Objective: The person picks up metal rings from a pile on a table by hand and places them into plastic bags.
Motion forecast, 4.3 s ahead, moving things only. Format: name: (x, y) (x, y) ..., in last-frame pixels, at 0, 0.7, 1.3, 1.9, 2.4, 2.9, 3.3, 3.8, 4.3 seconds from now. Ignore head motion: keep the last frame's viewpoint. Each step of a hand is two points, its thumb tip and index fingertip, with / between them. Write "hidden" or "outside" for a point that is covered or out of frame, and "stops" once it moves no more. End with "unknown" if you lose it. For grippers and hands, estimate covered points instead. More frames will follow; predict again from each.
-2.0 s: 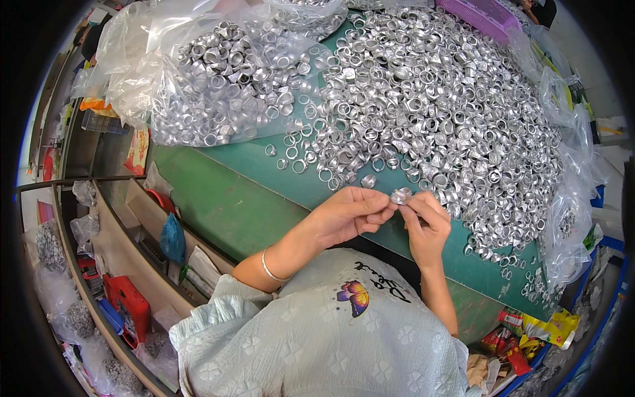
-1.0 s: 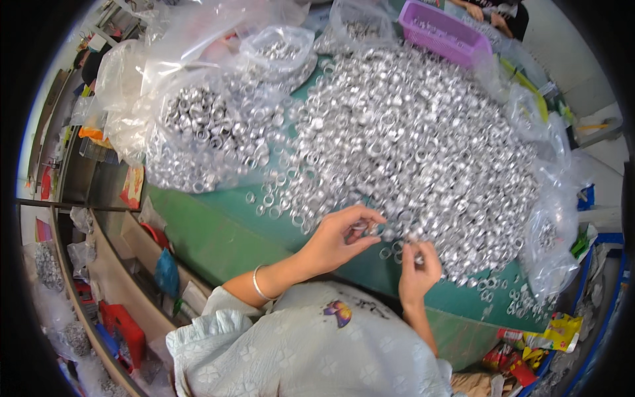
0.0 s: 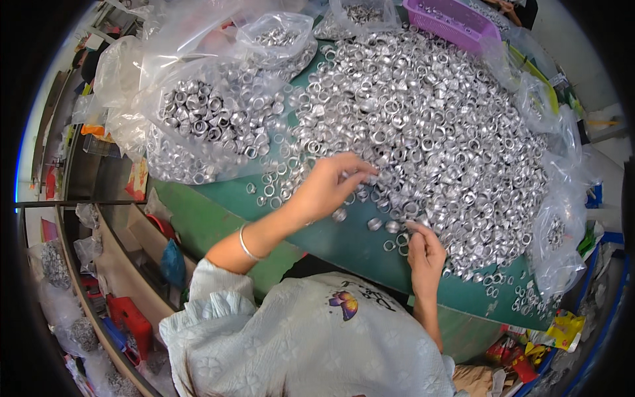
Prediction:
silver metal ring: hidden hidden (361, 191) (371, 215) (373, 235) (377, 237) (379, 228) (386, 216) (389, 214)
silver metal ring: hidden hidden (382, 194) (414, 203) (398, 230) (404, 235) (405, 232) (432, 218) (492, 173)
left hand: (367, 178)/(375, 170) (345, 201)/(344, 198) (353, 195)/(355, 194) (363, 222)/(374, 204) (366, 245)/(377, 225) (370, 244)/(381, 225) (372, 233)/(379, 226) (378, 221)/(388, 215) (379, 209)/(394, 212)
right hand: (414, 232)/(405, 228) (365, 201)/(377, 192) (389, 198)/(392, 199) (417, 203)/(414, 205) (414, 230)/(402, 235) (418, 233)/(405, 234) (421, 230)/(403, 217) (445, 219)/(430, 220) (504, 170)/(494, 177)

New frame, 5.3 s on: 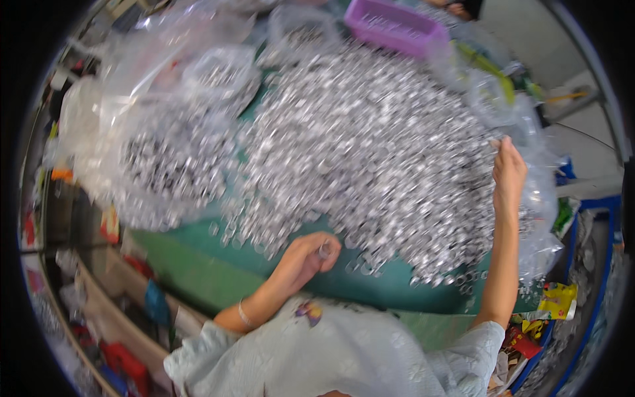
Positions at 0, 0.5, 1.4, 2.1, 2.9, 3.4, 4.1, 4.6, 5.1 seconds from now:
silver metal ring: (324, 250) (281, 262) hidden hidden hidden hidden hidden hidden hidden
silver metal ring: hidden hidden (331, 249) (332, 263) (324, 272) (331, 251) hidden hidden hidden
silver metal ring: hidden hidden hidden (304, 256) (307, 267) (299, 260) (307, 251) (304, 268) (287, 284)
left hand: (321, 236)/(334, 249) (280, 249)/(293, 256) (294, 244)/(291, 232) (297, 251)/(305, 254) (303, 263)/(313, 260) (297, 257)/(307, 254) (303, 252)/(316, 246) (307, 272)/(321, 267) (294, 268)/(306, 268)
right hand: (507, 139)/(493, 149) (333, 236)/(335, 226) (335, 243)/(328, 252) (330, 260)/(319, 256) (322, 269)/(317, 265) (346, 245)/(341, 245) (337, 238)/(329, 225) (325, 271)/(321, 258) (316, 244)/(320, 234)

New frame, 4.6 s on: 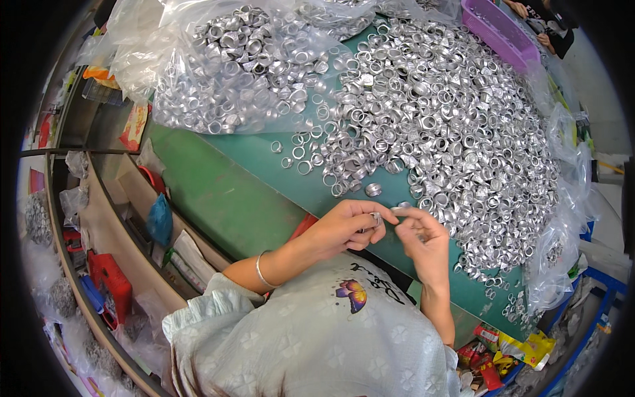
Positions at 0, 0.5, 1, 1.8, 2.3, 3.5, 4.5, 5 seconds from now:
silver metal ring: (376, 217) (346, 229) (351, 206) hidden hidden hidden hidden hidden
silver metal ring: hidden hidden hidden hidden (333, 194) (327, 224) hidden hidden
silver metal ring: hidden hidden hidden hidden hidden hidden (395, 186) (391, 208)
silver metal ring: hidden hidden hidden hidden hidden hidden (337, 158) (366, 208)
left hand: (379, 222)/(395, 221) (361, 215)/(372, 218) (357, 209)/(365, 185) (336, 201)/(335, 189) (327, 197)/(331, 198) (333, 213)/(328, 222) (339, 160)/(341, 159) (360, 203)/(374, 208)
right hand: (397, 227)/(397, 212) (386, 197)/(393, 188) (373, 208)/(376, 197) (397, 201)/(389, 197) (357, 182)/(354, 174) (380, 214)/(369, 212) (398, 190)/(398, 189) (390, 216)/(391, 214)

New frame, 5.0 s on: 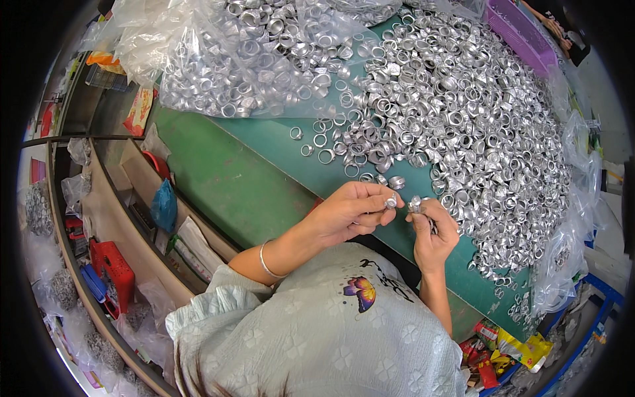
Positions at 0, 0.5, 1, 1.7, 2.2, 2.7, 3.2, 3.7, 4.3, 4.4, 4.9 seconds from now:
silver metal ring: (415, 203) (445, 218) hidden hidden hidden hidden hidden hidden hidden hidden hidden
silver metal ring: (391, 202) (374, 205) hidden hidden hidden hidden hidden hidden hidden hidden hidden
silver metal ring: hidden hidden hidden (404, 178) (390, 185) (403, 205) hidden hidden hidden hidden hidden
silver metal ring: hidden hidden hidden (422, 191) (417, 201) (424, 222) hidden hidden hidden hidden hidden
silver metal ring: hidden hidden hidden hidden hidden hidden hidden (412, 160) (424, 210) (423, 213) (424, 215)
left hand: (386, 197)/(399, 203) (372, 202)/(387, 205) (368, 145)/(367, 138) (391, 175)/(400, 182) (393, 182)/(401, 190) (403, 199)/(407, 207) (374, 159)/(373, 160) (377, 138)/(373, 144) (393, 202)/(395, 201) (395, 208)/(397, 206) (398, 209)/(399, 205)
right hand: (413, 212)/(415, 210) (455, 202)/(447, 215) (407, 160)/(411, 153) (428, 190)/(420, 190) (424, 198)/(414, 201) (393, 215)/(408, 193) (444, 188)/(431, 189) (419, 160)/(423, 164) (423, 203)/(412, 201) stops

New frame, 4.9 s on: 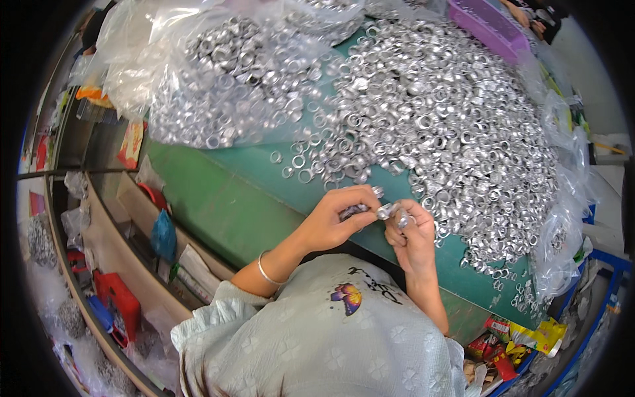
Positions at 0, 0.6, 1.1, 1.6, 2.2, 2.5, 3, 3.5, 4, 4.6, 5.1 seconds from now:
silver metal ring: (384, 211) (405, 192) (559, 149) hidden hidden hidden hidden hidden hidden hidden hidden
silver metal ring: (402, 219) (423, 230) (470, 258) (476, 253) hidden hidden hidden hidden hidden hidden hidden
silver metal ring: hidden hidden hidden hidden hidden hidden hidden (399, 184) (403, 200) (403, 220) (404, 224)
silver metal ring: hidden hidden hidden hidden hidden hidden hidden hidden (386, 190) (391, 215) (371, 213)
left hand: (374, 216)/(375, 213) (402, 202)/(400, 198) (555, 151)/(549, 146) (501, 194)/(498, 192) (403, 257)/(419, 230) (387, 235)/(395, 220) (355, 160)/(358, 153) (362, 153)/(366, 147) (389, 185)/(392, 194) (393, 211)/(395, 214) (372, 198)/(381, 210)
right hand: (400, 212)/(390, 208) (422, 224)/(413, 224) (470, 254)/(466, 251) (475, 249)/(468, 247) (409, 235)/(401, 230) (408, 218)/(396, 213) (392, 167)/(396, 168) (404, 185)/(400, 187) (410, 198)/(402, 201) (412, 216)/(402, 221) (416, 210)/(403, 220)

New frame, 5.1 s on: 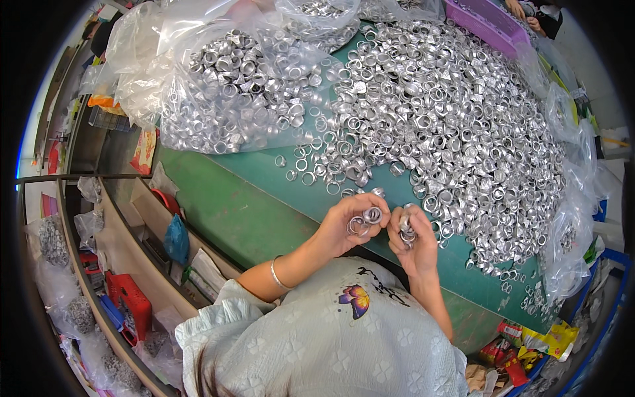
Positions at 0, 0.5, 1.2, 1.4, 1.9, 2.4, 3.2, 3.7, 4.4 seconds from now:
silver metal ring: hidden hidden hidden hidden (382, 160) (413, 190) hidden hidden hidden
silver metal ring: hidden hidden hidden hidden hidden hidden (379, 150) (392, 194) hidden
left hand: (372, 199)/(382, 211) (345, 159)/(352, 174) (398, 206)/(401, 190) (355, 172)/(366, 184) (364, 147)/(370, 142) (405, 204)/(412, 182) (384, 150)/(386, 153) (392, 189)/(397, 195) (366, 135)/(370, 131)
right hand: (417, 211)/(405, 221) (418, 175)/(404, 179) (413, 186)/(397, 181) (408, 179)/(399, 175) (386, 167)/(390, 161) (409, 199)/(413, 195) (433, 193)/(422, 185) (406, 205)/(404, 188) (382, 140)/(387, 136)

